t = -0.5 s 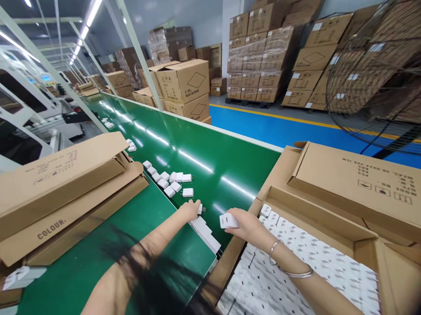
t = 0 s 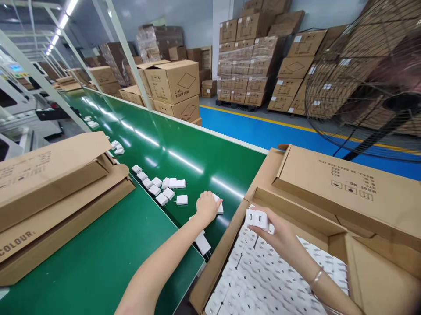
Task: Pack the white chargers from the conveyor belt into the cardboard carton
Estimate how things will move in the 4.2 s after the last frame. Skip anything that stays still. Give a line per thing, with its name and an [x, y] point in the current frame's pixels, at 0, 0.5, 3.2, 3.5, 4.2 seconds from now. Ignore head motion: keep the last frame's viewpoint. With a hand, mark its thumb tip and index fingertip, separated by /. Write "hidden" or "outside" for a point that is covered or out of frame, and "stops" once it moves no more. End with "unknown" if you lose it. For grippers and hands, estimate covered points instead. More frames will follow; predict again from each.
pair of white chargers: [257, 219] [289, 262] hidden hidden hidden
pair of white chargers: [218, 204] [233, 208] hidden hidden hidden
pair of white chargers: hidden hidden [222, 214] [225, 211] [226, 201]
left hand: [221, 203]/[213, 199] [238, 208]/[232, 205] [212, 220]/[211, 214] [213, 208]/[207, 204] [217, 209]/[214, 205]
right hand: [250, 227]/[248, 213] [280, 268]/[276, 245] [221, 217]/[224, 216] [223, 210]/[227, 208] [224, 206]/[228, 204]

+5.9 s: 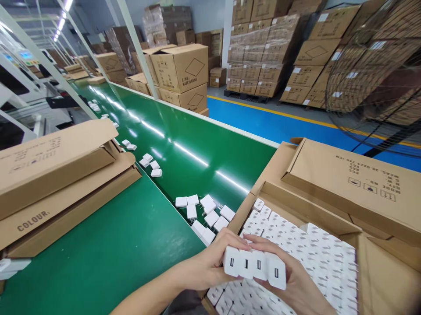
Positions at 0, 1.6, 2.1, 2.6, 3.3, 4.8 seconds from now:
white charger: hidden [203, 198] [208, 189] [250, 236] [263, 205] hidden
white charger: hidden [225, 198] [221, 187] [276, 244] [295, 208] hidden
left hand: [248, 284]/[251, 255] [204, 201]/[206, 194] [210, 187]/[209, 188] [247, 221]/[262, 244] [270, 215]/[261, 195] [270, 261]/[283, 267]

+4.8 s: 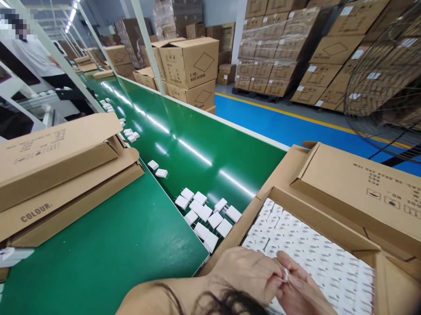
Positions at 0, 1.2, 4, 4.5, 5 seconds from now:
pair of white chargers: hidden [211, 195] [254, 267] [256, 254] hidden
pair of white chargers: hidden [218, 204] [296, 286] [297, 272] [367, 248]
left hand: [279, 278]/[292, 286] [206, 200]/[213, 194] [266, 289]/[271, 260] [257, 271]/[262, 246] [327, 234]/[338, 229]

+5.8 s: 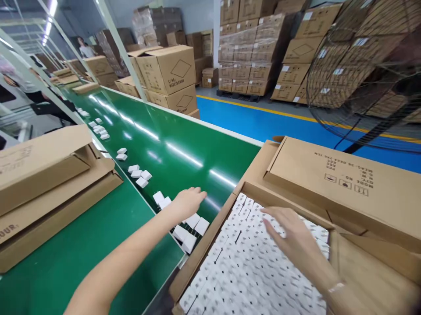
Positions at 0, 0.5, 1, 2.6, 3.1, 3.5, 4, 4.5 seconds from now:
pair of white chargers: hidden [189, 205] [177, 193] [208, 278] [209, 282] [210, 276] [270, 206] hidden
pair of white chargers: hidden [194, 216] [199, 218] [247, 281] [248, 281] [248, 277] [290, 208] [278, 206]
left hand: [197, 205]/[208, 204] [185, 213]/[191, 204] [176, 199]/[184, 186] [216, 301]/[222, 266] [216, 301]/[223, 269] [216, 295]/[223, 263] [266, 222]/[263, 201] [265, 206]/[267, 196]
right hand: [252, 222]/[246, 216] [198, 228]/[199, 228] [201, 219]/[202, 217] [247, 269]/[227, 270] [248, 270]/[230, 270] [247, 267]/[227, 267] [282, 215]/[291, 206] [276, 210]/[277, 198]

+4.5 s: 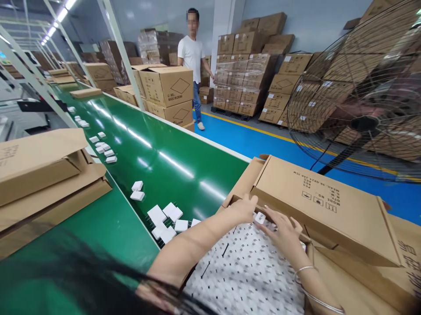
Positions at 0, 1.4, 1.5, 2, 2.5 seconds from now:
white charger: hidden [185, 251] [188, 257] [201, 268] [223, 216]
white charger: hidden [198, 215] [202, 212] [237, 266] [243, 215]
left hand: [250, 219]/[252, 209] [180, 263]/[188, 242] [184, 270]/[192, 247] [201, 285]/[207, 252] [221, 227]/[227, 211]
right hand: [260, 222]/[261, 211] [193, 217]/[197, 214] [198, 217]/[201, 212] [244, 259]/[228, 250] [242, 221]/[248, 211]

